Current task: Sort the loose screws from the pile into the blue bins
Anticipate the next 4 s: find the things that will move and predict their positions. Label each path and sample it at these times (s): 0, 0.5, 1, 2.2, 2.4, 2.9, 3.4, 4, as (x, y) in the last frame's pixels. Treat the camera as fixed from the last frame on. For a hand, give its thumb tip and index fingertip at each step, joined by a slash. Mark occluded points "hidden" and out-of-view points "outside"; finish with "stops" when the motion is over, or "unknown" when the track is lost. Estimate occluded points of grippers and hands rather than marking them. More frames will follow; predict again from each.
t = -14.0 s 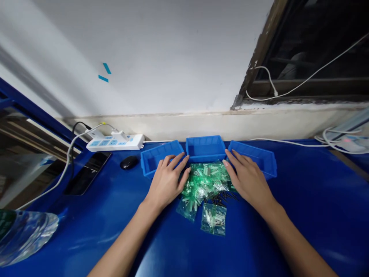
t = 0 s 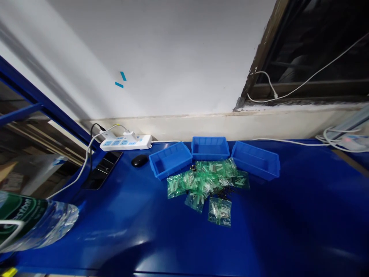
small green packet of parts: hidden hidden hidden hidden hidden (222, 171) (213, 175) (176, 155)

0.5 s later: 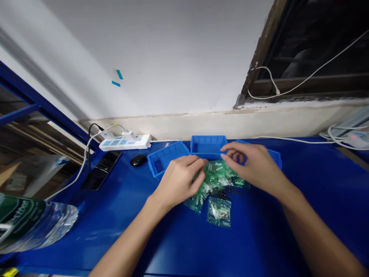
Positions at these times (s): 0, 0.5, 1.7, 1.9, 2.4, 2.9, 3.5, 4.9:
small green packet of parts: hidden hidden hidden hidden (221, 171) (211, 175) (173, 155) (168, 162)
small green packet of parts: hidden hidden hidden hidden hidden hidden (223, 169) (229, 174)
left hand: (203, 172)/(208, 173) (199, 173)/(205, 171) (191, 165)/(195, 163) (197, 171)/(202, 169) (199, 174)/(205, 171) (203, 176)/(205, 169) (176, 158)/(181, 155) (199, 173)/(204, 171)
right hand: (224, 156)/(220, 155) (216, 170)/(215, 160) (221, 177)/(216, 165) (221, 180)/(214, 166) (221, 176)/(212, 165) (211, 181)/(212, 164) (229, 160)/(233, 162) (231, 162)/(230, 161)

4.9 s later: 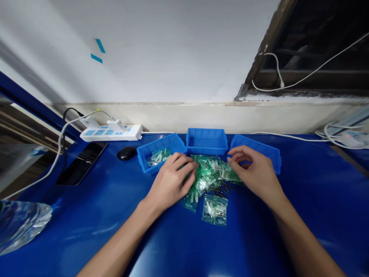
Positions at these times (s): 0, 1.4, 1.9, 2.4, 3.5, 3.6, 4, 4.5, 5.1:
small green packet of parts: (227, 170) (206, 168) (171, 151) hidden hidden hidden hidden hidden hidden
small green packet of parts: hidden hidden (239, 177) (244, 173) (170, 151) (170, 151) hidden hidden hidden
small green packet of parts: hidden hidden hidden (225, 167) (222, 170) (222, 170) (223, 172) (228, 168) (207, 167)
left hand: (195, 169)/(201, 167) (196, 165)/(198, 160) (179, 154)/(174, 156) (188, 161)/(189, 156) (172, 152)/(170, 159) (177, 153)/(173, 159) (185, 158)/(183, 155) (190, 162)/(194, 159) (201, 170)/(202, 166)
right hand: (230, 158)/(229, 157) (220, 166)/(225, 163) (249, 182)/(241, 177) (246, 176)/(244, 173) (231, 174)/(224, 169) (232, 178)/(226, 173) (229, 182)/(224, 175) (235, 164)/(227, 163) (214, 168)/(217, 158)

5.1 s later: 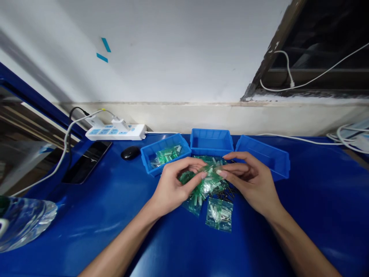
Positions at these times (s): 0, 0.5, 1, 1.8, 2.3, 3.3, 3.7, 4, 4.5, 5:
small green packet of parts: (212, 169) (173, 151) (174, 149) hidden hidden hidden hidden hidden hidden hidden
small green packet of parts: hidden (217, 165) (217, 165) (213, 166) (212, 177) (175, 151) (175, 150) hidden hidden hidden
left hand: (205, 172)/(207, 168) (176, 151)/(173, 158) (188, 157)/(186, 158) (203, 172)/(203, 165) (208, 178)/(212, 174) (175, 154)/(174, 154) (179, 155)/(178, 154) (188, 162)/(189, 159) (195, 168)/(196, 165) (200, 173)/(202, 171)
right hand: (219, 170)/(223, 160) (238, 163)/(227, 154) (230, 166)/(220, 164) (225, 169)/(217, 166) (217, 176)/(217, 165) (225, 171)/(219, 169) (223, 172)/(218, 172) (222, 174)/(215, 172) (221, 189)/(223, 187) (222, 209)/(229, 202)

